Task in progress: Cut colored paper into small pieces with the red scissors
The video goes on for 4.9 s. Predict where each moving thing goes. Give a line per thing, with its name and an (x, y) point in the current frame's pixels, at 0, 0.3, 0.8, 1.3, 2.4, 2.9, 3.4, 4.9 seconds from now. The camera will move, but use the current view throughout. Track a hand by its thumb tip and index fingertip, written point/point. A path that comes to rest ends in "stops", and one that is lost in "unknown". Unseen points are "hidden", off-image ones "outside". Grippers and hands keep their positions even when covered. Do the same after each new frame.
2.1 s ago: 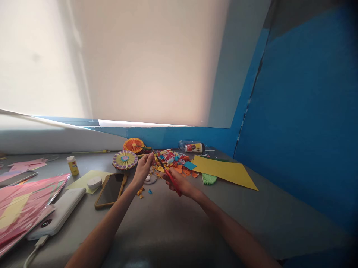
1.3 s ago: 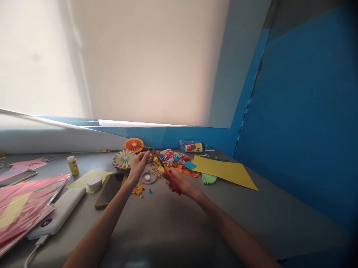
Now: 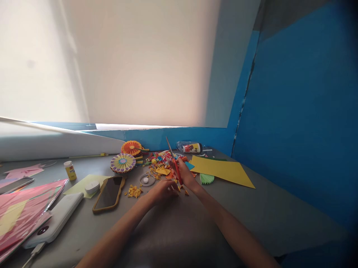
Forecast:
red-handled scissors: hidden (174, 166) (172, 168) (173, 164) (163, 177) stops
small yellow paper piece: (176, 190) (172, 184) (163, 171) (159, 164) (152, 158) (153, 159) (153, 160) (149, 158)
left hand: (176, 193)/(178, 191) (172, 187)/(172, 185) (163, 169)/(162, 166) (158, 163)/(159, 161) (150, 156)/(151, 163) (152, 157)/(154, 163) (153, 157)/(154, 163) (149, 155)/(150, 164)

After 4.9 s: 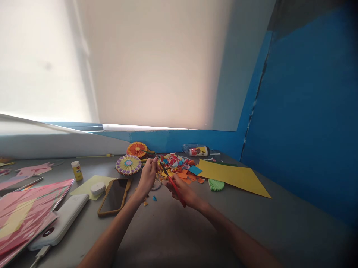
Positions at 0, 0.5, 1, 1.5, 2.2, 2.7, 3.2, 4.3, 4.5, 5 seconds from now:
red-handled scissors: (172, 182) (172, 184) (172, 182) (174, 180) (185, 179) (183, 180) (185, 177) (175, 179) stops
small yellow paper piece: hidden hidden hidden hidden hidden hidden (163, 183) (160, 160) stops
left hand: (157, 158)/(157, 167) (155, 158)/(155, 167) (158, 159)/(158, 166) (159, 160)/(160, 165) (139, 192)/(135, 194) unknown
right hand: (170, 176)/(173, 184) (165, 181)/(173, 185) (168, 177)/(172, 183) (172, 175)/(177, 183) (181, 179)/(188, 177) (183, 182)/(189, 178) (181, 182)/(189, 175) (171, 186)/(171, 182) (170, 189)/(171, 182) (169, 185)/(170, 183)

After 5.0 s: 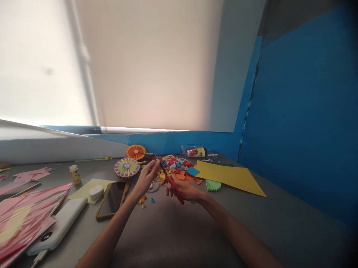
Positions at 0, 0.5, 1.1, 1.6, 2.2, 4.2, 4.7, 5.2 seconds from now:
red-handled scissors: (171, 182) (170, 182) (170, 181) (171, 181) (170, 182) hidden (181, 184) (184, 176)
left hand: (159, 164)/(157, 171) (159, 165)/(156, 172) (159, 162)/(158, 170) (157, 161)/(156, 169) (154, 160)/(152, 168) (152, 188)/(147, 195) (160, 195)/(155, 202) (175, 190)/(174, 184)
right hand: (165, 187)/(167, 184) (165, 178)/(168, 185) (168, 172)/(170, 182) (168, 172)/(172, 183) (168, 175)/(172, 183) unknown

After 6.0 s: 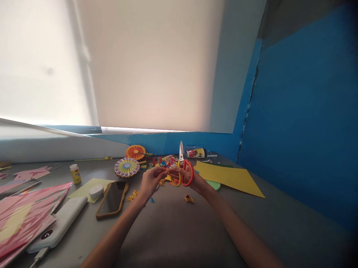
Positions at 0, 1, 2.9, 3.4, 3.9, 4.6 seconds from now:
red-handled scissors: (183, 167) (172, 181) (170, 184) hidden hidden (170, 183)
small yellow paper piece: (168, 171) (160, 163) (161, 164) (160, 164) (158, 163) (155, 162)
left hand: (168, 172)/(168, 171) (159, 164)/(160, 163) (163, 164)/(163, 171) (159, 163)/(161, 168) (158, 162)/(159, 167) (156, 161)/(156, 167)
right hand: (175, 168)/(171, 169) (164, 193)/(167, 183) (170, 173)/(161, 184) unknown

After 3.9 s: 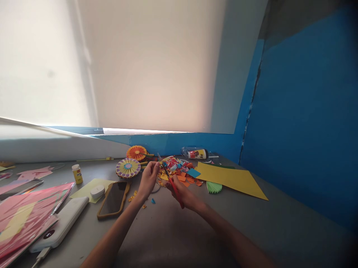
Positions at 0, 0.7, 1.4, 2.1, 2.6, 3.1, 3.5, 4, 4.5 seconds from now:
red-handled scissors: hidden (171, 184) (180, 177) (184, 168) (183, 169) (182, 170) (178, 171) (177, 172) hidden
small yellow paper piece: hidden hidden hidden (187, 198) (183, 191) (171, 173) (170, 173) (171, 171) (159, 165)
left hand: (159, 163)/(160, 168) (158, 162)/(158, 167) (151, 168)/(148, 172) (186, 204)/(188, 197) (183, 192)/(182, 191) (171, 175)/(171, 174) (170, 174)/(169, 175) (168, 172)/(169, 171) (159, 164)/(160, 168)

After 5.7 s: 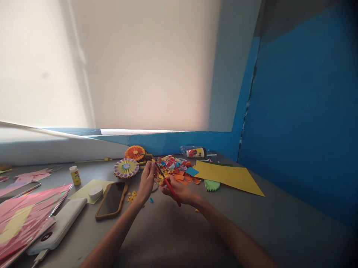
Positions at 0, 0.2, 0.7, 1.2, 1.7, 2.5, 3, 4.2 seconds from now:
red-handled scissors: (168, 184) (169, 184) (169, 184) (169, 183) (169, 182) (169, 182) (170, 182) (183, 181)
left hand: (156, 163)/(156, 172) (159, 165)/(158, 173) (161, 165)/(159, 174) (160, 165)/(159, 173) (157, 164)/(156, 172) (154, 162)/(153, 170) (154, 162)/(154, 168) (148, 190)/(139, 191)
right hand: (160, 192)/(167, 186) (159, 194)/(168, 186) (166, 172)/(169, 185) (165, 175)/(166, 187) (165, 171)/(169, 184) (165, 177)/(170, 186) (167, 177)/(169, 186) (186, 196)/(188, 184)

